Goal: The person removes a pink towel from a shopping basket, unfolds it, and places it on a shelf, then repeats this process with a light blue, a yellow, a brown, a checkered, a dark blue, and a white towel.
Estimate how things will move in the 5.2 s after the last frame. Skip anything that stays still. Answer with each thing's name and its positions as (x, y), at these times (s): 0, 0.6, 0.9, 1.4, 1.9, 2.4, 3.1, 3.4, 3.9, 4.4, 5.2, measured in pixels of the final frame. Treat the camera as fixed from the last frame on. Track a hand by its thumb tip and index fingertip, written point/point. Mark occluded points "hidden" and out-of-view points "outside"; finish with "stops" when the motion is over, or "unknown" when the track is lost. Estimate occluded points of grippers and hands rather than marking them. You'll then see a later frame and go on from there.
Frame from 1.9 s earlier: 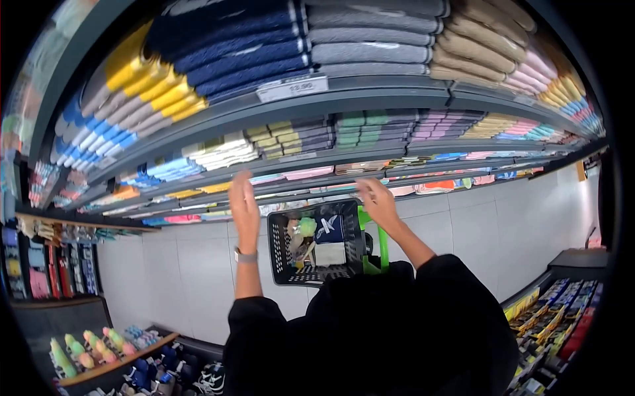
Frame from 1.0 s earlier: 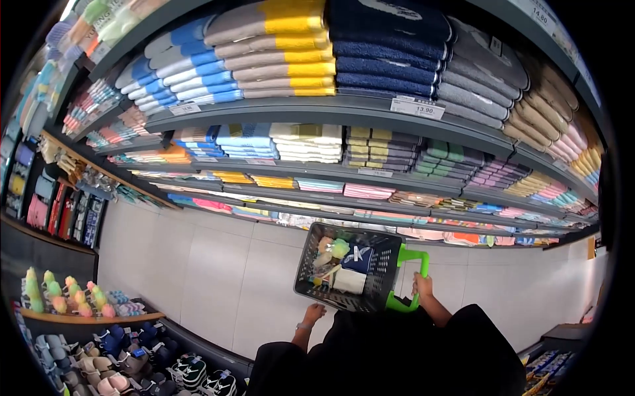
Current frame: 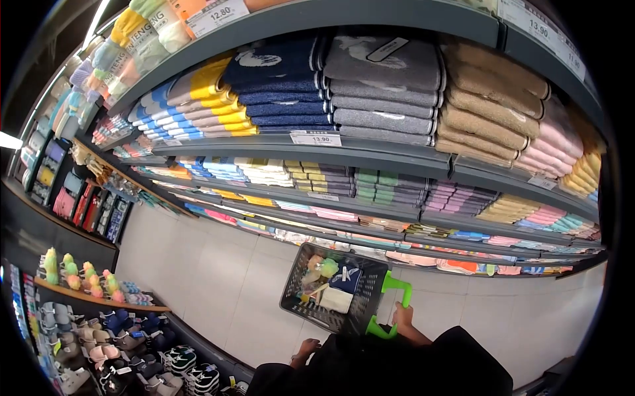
black shopping basket with green handle: (332, 289) (304, 281) (286, 276) (278, 272) (277, 269) (283, 266) (288, 268) (287, 269) (284, 277) stops
dark blue towel with white bird: (346, 278) (346, 278) (346, 278) (346, 278) (346, 278) (346, 278) (302, 258) (296, 257) (244, 233) (238, 240) (217, 236)
left hand: (319, 339)/(320, 340) (307, 343)/(309, 344) (285, 342)/(287, 343) (267, 309)/(268, 308) (285, 286)/(288, 288) (303, 276)/(304, 278) (306, 265)/(306, 266) (294, 265)/(297, 262) (234, 261)/(231, 250) (239, 257)/(239, 239) (241, 227)/(238, 222)
right hand: (396, 302)/(397, 307) (357, 287)/(358, 292) (322, 278)/(324, 284) (312, 273)/(313, 280) (309, 268)/(311, 274) (311, 267)/(310, 272) (313, 267)/(314, 270) (311, 266)/(312, 269) (275, 247)/(268, 250) (296, 234)/(282, 233) (298, 233)/(284, 231)

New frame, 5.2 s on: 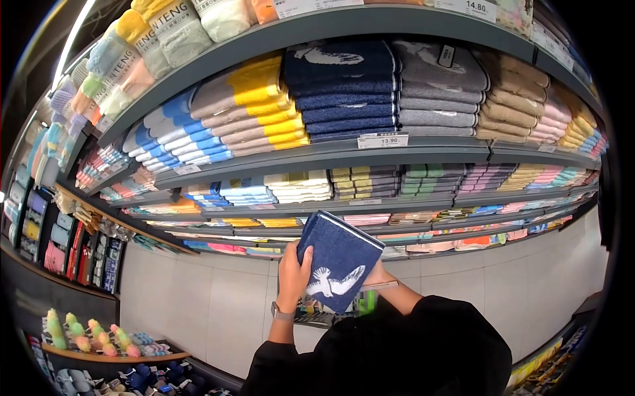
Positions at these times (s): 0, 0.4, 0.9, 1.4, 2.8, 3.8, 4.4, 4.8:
dark blue towel with white bird: (338, 260) (339, 255) (328, 258) (342, 241) (337, 256) (344, 83) (324, 73) (319, 65)
left hand: (311, 250)/(303, 245) (296, 259)/(309, 252) (297, 252)/(296, 247) (314, 253)/(311, 240) (308, 262)/(318, 256) (287, 50)/(297, 57) (276, 44)/(270, 36) (270, 35)/(264, 30)
right hand: (360, 243)/(345, 244) (368, 239)/(353, 241) (351, 258)/(352, 237) (363, 242)/(363, 235) (358, 253)/(355, 242) (385, 28)/(373, 40) (386, 32)/(388, 26) (380, 16)/(381, 12)

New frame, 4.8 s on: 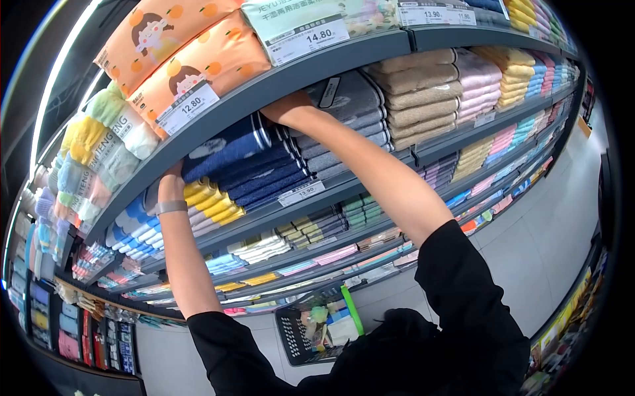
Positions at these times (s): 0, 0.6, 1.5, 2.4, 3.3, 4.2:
black shopping basket with green handle: (315, 327) (315, 327) (315, 327) (315, 327) (300, 334) (304, 333)
dark blue towel with white bird: (227, 147) (235, 144) (237, 142) (239, 155) stops
left hand: (183, 133)/(179, 128) (180, 134)/(185, 133) (198, 161)/(191, 146) (213, 232)/(205, 223) (321, 377)/(325, 377) (344, 395)/(348, 394)
right hand: (252, 89)/(257, 79) (261, 125)/(266, 103) (277, 122)/(258, 99) (326, 269)/(321, 257) (348, 319)/(351, 324) (339, 320)/(344, 326)

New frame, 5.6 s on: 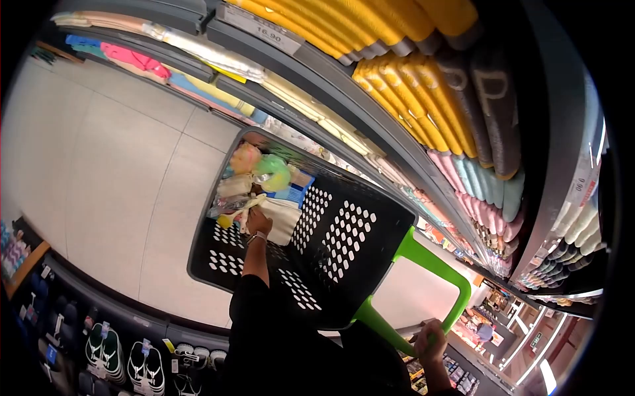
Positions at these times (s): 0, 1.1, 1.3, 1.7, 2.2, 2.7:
black shopping basket with green handle: (298, 230) (298, 250) (296, 263) stops
white folded towel: (274, 220) (335, 268) (373, 311) (471, 359) (505, 360) (512, 351)
left hand: (270, 219)/(255, 206) (343, 285)/(343, 257) (388, 369)/(381, 324) unknown
right hand: (435, 323)/(430, 333) (436, 329)/(432, 320) (481, 334)/(488, 320) (501, 349)/(490, 351) (522, 343)/(518, 347) (526, 340)/(524, 342)

